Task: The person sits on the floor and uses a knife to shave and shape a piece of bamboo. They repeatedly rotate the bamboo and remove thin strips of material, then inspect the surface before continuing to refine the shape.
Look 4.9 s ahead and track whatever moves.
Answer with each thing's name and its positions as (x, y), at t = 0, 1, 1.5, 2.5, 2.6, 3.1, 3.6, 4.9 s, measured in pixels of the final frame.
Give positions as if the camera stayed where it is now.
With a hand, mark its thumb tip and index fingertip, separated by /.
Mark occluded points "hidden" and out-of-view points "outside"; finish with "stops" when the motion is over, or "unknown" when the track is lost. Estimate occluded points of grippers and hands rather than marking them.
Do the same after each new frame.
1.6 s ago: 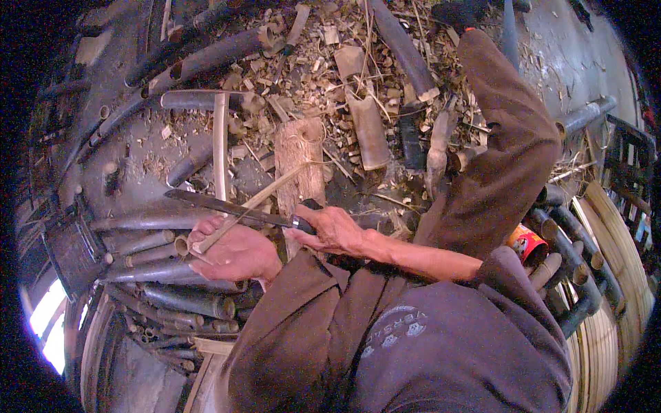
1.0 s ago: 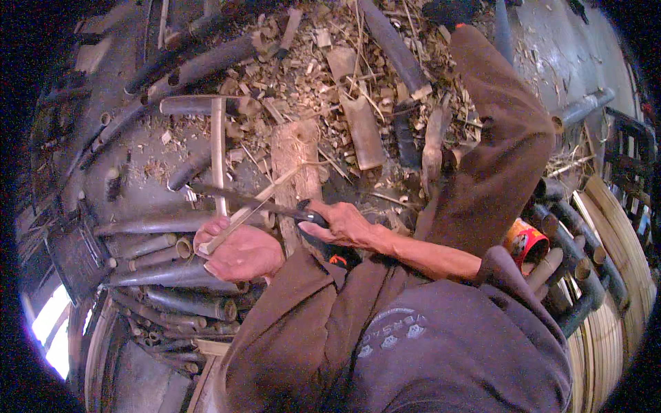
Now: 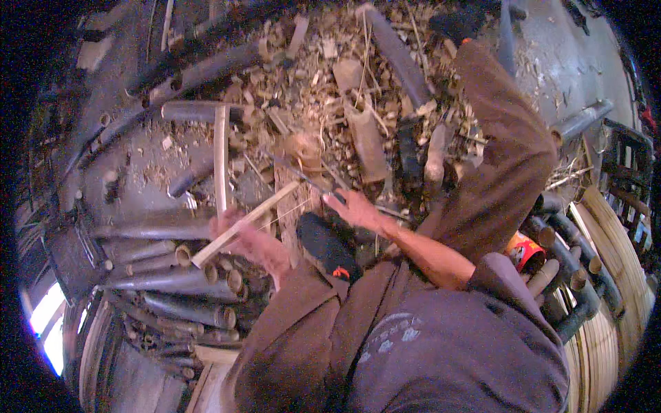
long knife with black handle: (310, 182) (310, 171) (294, 202) (258, 215) (290, 192) (306, 173) (277, 204) (295, 198)
thin pale bamboo strip: (246, 222) (219, 216) (246, 209) (249, 208) (245, 207) (238, 219) stops
left hand: (239, 220)/(227, 207) (176, 234)/(192, 227) (195, 237)/(214, 229) (189, 237)/(206, 233) (189, 236)/(206, 230) (182, 238)/(197, 229) (186, 252)/(209, 231) (184, 246)/(199, 226)
right hand: (325, 196)/(335, 201) (331, 203)/(338, 186) (309, 218)/(318, 210) (301, 230)/(310, 219) (309, 218)/(318, 211) (330, 196)/(339, 198) (298, 227)/(305, 216) (311, 220)/(315, 209)

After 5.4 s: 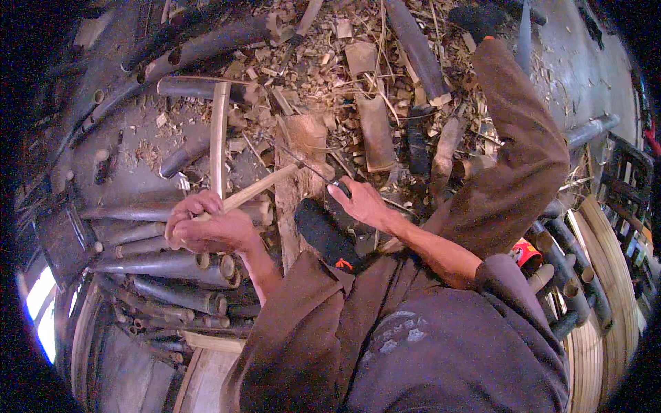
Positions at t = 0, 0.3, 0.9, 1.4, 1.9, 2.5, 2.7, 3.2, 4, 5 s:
long knife with black handle: (313, 171) (248, 203) (258, 207) (306, 180) (305, 175) (282, 167) (312, 166) (312, 167) (607, 153) hidden
thin pale bamboo strip: (244, 195) (255, 197) (256, 201) (247, 208) (247, 214) (244, 212) (249, 203) (253, 213) (239, 141) (307, 144)
left hand: (171, 230)/(198, 216) (173, 239)/(210, 234) (173, 238)/(210, 236) (175, 229)/(211, 229) (177, 250)/(213, 247) (174, 251)/(207, 247) (174, 253)/(203, 245) (182, 247)/(205, 257) (151, 231)/(159, 206) (329, 153)/(281, 136)
right hand: (332, 192)/(343, 188) (301, 221)/(309, 206) (311, 210)/(321, 197) (328, 190)/(335, 184) (320, 202)/(331, 194) (325, 196)/(333, 190) (330, 185)/(336, 182) (330, 194)/(337, 188) (593, 177)/(591, 172) (498, 149)/(498, 131)

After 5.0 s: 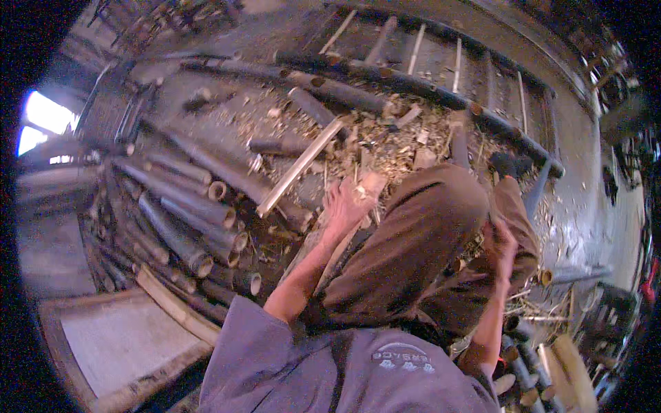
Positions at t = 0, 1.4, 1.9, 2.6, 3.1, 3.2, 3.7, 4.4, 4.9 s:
thin pale bamboo strip: (360, 192) (456, 156) (486, 241) (507, 205) (515, 219) (514, 213) (531, 232) (542, 216) (510, 185)
short thick dark bamboo piece: (459, 145) (446, 160) (474, 236) (465, 281) stops
long bamboo pole with holes: (294, 78) (290, 85) (259, 96) (240, 119) stops
hand saw: (537, 191) (537, 191) (537, 191) (537, 191) (534, 217) (532, 207) (540, 239) (530, 236) (530, 236)
chisel with wooden handle: (407, 118) (407, 118) (407, 118) (407, 118) (386, 104) (343, 92) (294, 115) (294, 115) hidden
left hand: (371, 205)/(346, 178) (368, 127)/(366, 113) (342, 145)/(343, 129) (394, 160)/(392, 145) (372, 130)/(370, 125) (350, 118)/(343, 114) (396, 104)/(402, 77) (405, 124)/(417, 104) (404, 157)/(415, 133)
right hand: (485, 227)/(488, 217) (447, 188)/(461, 192) (464, 274)/(483, 265) (494, 232)/(505, 228) (506, 244)/(514, 240) (509, 242)/(517, 238) (512, 248)/(519, 247) (518, 231)/(524, 233) (492, 207)/(496, 203)

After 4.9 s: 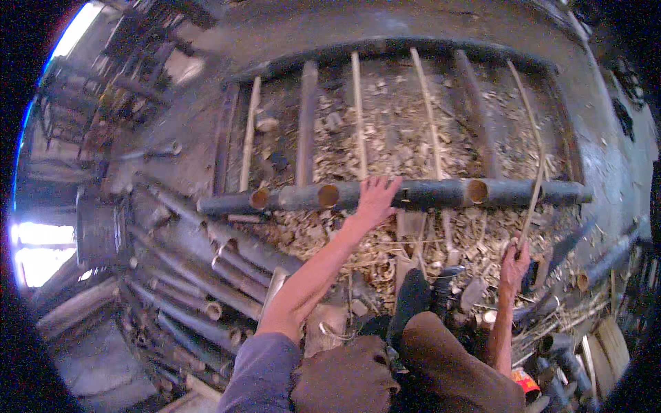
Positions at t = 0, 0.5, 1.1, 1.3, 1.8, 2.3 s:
long knife with black handle: (532, 303) (532, 303) (535, 304) (529, 303) (520, 312) (521, 312)
thin pale bamboo strip: (532, 206) (435, 209) (345, 242) (330, 241) (249, 236) (249, 238)
left hand: (393, 210)/(398, 177) (426, 248)/(423, 216) (352, 251)/(354, 220) (340, 246)/(344, 209) (230, 218)/(234, 199) (238, 232)/(239, 213)
right hand: (513, 243)/(517, 234) (456, 260)/(457, 251) (499, 315)/(503, 307) (467, 336)/(469, 328) (492, 353)/(496, 347) (471, 356)/(492, 348)

